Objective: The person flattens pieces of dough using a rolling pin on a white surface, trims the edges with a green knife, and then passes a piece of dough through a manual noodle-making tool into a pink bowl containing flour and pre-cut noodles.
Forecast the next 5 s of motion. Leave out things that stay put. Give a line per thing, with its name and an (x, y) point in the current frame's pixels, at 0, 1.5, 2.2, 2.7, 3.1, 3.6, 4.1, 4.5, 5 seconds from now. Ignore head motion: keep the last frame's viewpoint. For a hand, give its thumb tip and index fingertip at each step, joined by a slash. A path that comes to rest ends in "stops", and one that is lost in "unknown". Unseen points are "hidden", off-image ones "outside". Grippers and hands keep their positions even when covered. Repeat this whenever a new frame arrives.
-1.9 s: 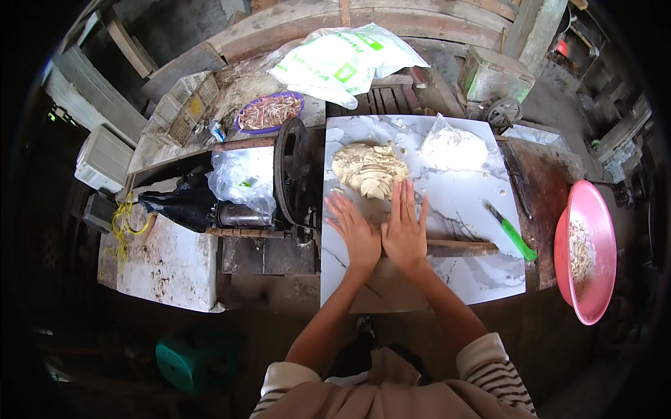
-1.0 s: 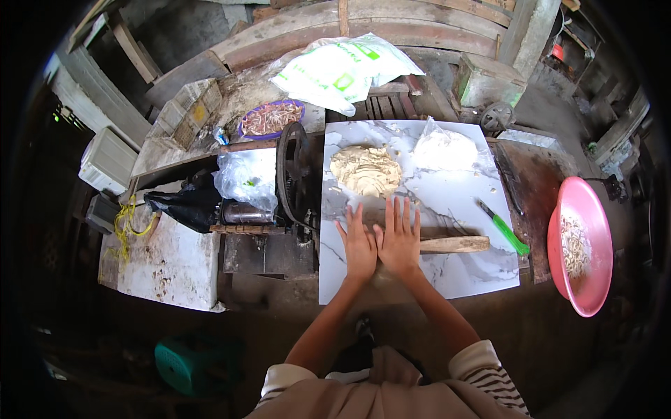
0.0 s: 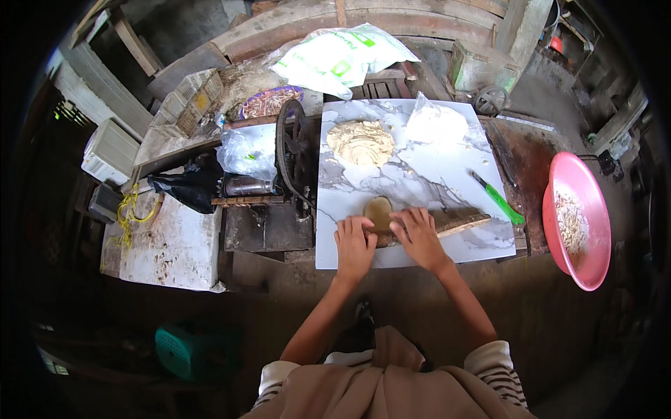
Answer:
wooden rolling pin: (432, 228) (428, 227) (428, 227) (428, 224) (423, 201) (424, 209) (424, 223) (420, 211) (422, 204)
left hand: (369, 233)/(369, 225) (367, 214)/(342, 192) (359, 211)/(333, 193) (361, 207)/(337, 190) (357, 167)/(335, 152) (362, 179)/(341, 163) (362, 209)/(343, 187) (358, 188)/(335, 170) (361, 170)/(337, 154)
right hand: (391, 230)/(395, 215) (390, 219)/(395, 192) (385, 218)/(392, 193) (384, 213)/(391, 189) (377, 167)/(388, 144) (378, 183)/(389, 159) (380, 209)/(390, 183) (376, 188)/(387, 163) (377, 168)/(391, 146)

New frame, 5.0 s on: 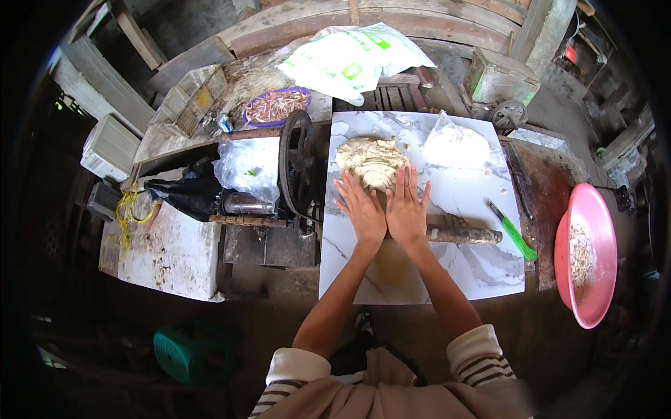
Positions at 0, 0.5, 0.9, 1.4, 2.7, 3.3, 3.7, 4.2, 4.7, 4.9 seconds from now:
wooden rolling pin: (434, 234) (434, 269) (437, 260) (436, 264) (428, 248) (431, 249) (426, 245) (432, 243) (438, 276) (444, 258)
left hand: (372, 192)/(347, 173) (370, 261)/(368, 247) (381, 269)/(379, 251) (384, 275)/(378, 263) (352, 250)/(342, 237) (360, 247)/(354, 237) (358, 214)/(352, 204) (369, 200)/(362, 182) (381, 233)/(374, 204) (396, 202)/(386, 173)
right hand: (389, 192)/(406, 169) (391, 276)/(397, 249) (416, 269)/(415, 250) (401, 269)/(407, 251) (380, 251)/(383, 238) (387, 248)/(387, 221) (380, 214)/(390, 189) (409, 211)/(421, 191) (411, 255)/(420, 234) (424, 220)/(435, 202)

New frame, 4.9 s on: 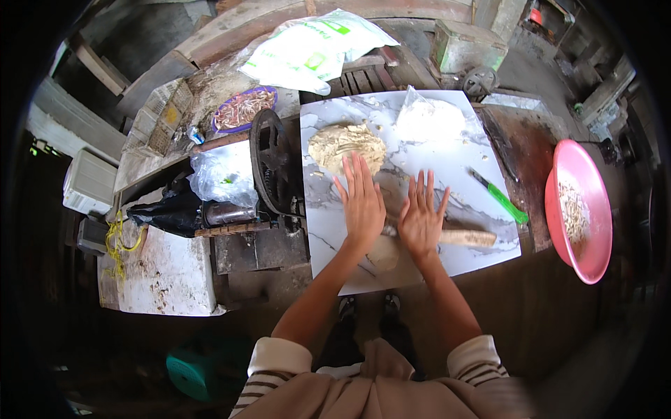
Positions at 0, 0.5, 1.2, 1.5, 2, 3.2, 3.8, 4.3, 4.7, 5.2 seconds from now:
wooden rolling pin: (434, 235) (433, 237) (431, 256) (418, 223) (415, 219) (419, 234) (423, 243) (422, 227) (423, 231) (430, 248)
right hand: (407, 199)/(415, 179) (401, 218)/(411, 192) (387, 262)/(395, 237) (387, 239)/(386, 217) (389, 190)/(399, 188) (391, 228)/(396, 210) (391, 236)/(395, 214) (387, 205)/(391, 180) (385, 220)/(391, 197) (391, 245)/(396, 221)

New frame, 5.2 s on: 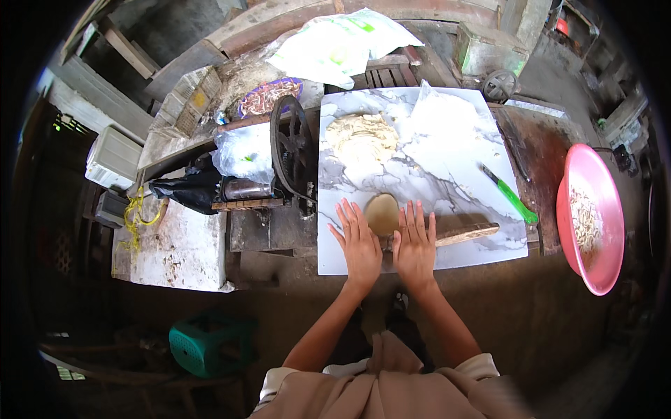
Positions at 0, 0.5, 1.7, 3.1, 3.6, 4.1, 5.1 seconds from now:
wooden rolling pin: (436, 239) (432, 217) (426, 203) (426, 199) (427, 222) (414, 193) (416, 195)
left hand: (368, 230)/(352, 205) (364, 198)/(344, 174) (351, 171)/(334, 151) (359, 174)/(335, 155) (371, 232)/(370, 218) (355, 183)/(348, 175) (348, 177)/(341, 173)
right hand: (397, 232)/(405, 209) (392, 194)/(402, 176) (377, 163)/(390, 141) (376, 163)/(396, 137) (409, 211)/(414, 215) (394, 162)/(402, 166) (391, 164)/(402, 160)

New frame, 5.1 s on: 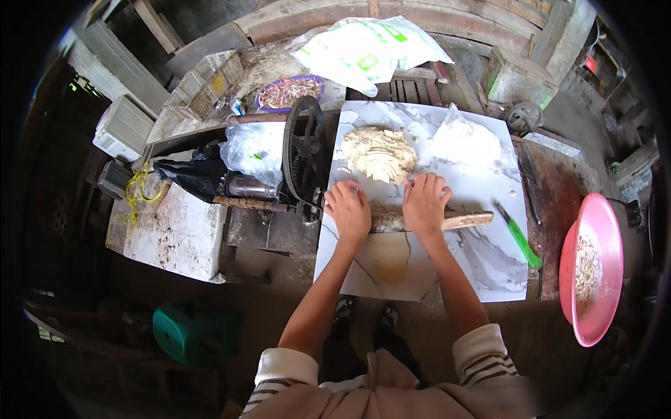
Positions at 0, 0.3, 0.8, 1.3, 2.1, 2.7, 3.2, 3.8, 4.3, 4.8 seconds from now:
wooden rolling pin: (426, 221) (430, 236) (434, 249) (432, 245) (431, 229) (435, 255) (449, 258) (475, 221) (472, 214) (472, 214)
green-handled knife: (519, 235) (519, 235) (519, 235) (519, 235) (519, 235) (519, 235) (519, 235) (519, 235) (513, 233) (453, 253)
left hand: (360, 191)/(353, 186) (365, 216)/(364, 213) (363, 224)/(361, 219) (366, 220)/(362, 214) (365, 197)/(352, 181) (378, 253)/(374, 231) (398, 240)/(405, 216) (456, 214)/(472, 195) (495, 222)/(505, 215) (417, 246)/(423, 233)
right hand: (406, 184)/(418, 182) (407, 216)/(418, 211) (404, 226)/(413, 226) (400, 220)/(408, 215) (395, 191)/(413, 170) (393, 249)/(409, 225) (438, 261)/(450, 239) (469, 216)/(480, 206) (500, 231)/(506, 220) (442, 252)/(436, 234)

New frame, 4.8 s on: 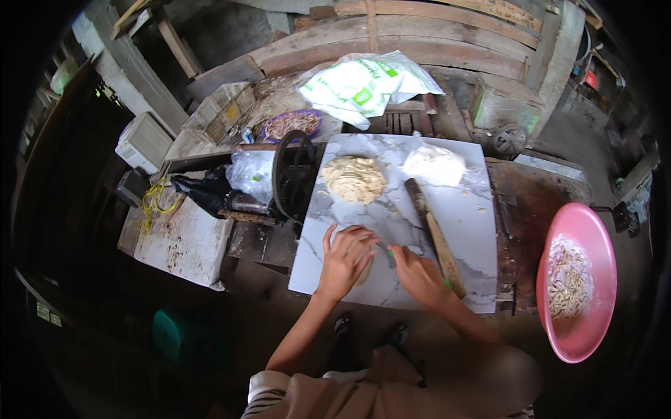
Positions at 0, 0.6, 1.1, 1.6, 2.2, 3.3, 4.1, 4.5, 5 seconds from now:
green-handled knife: (407, 262) (402, 239) (399, 238) (433, 240) (416, 242) (409, 231) (374, 266) (371, 277) (368, 309)
left hand: (374, 255)/(378, 244) (343, 262)/(346, 241) (341, 260)/(345, 243) (342, 253)/(344, 239) (365, 237)/(361, 228) (361, 235)/(359, 222) (363, 248)/(368, 230) (365, 253)/(370, 236) (362, 263)/(370, 247)
right hand: (402, 264)/(395, 247) (376, 243)/(377, 238) (376, 241)/(376, 240) (406, 245)/(408, 247) (400, 234)/(407, 216) (404, 240)/(410, 222) (373, 288)/(381, 249) (370, 292)/(379, 257) (365, 328)/(376, 297)

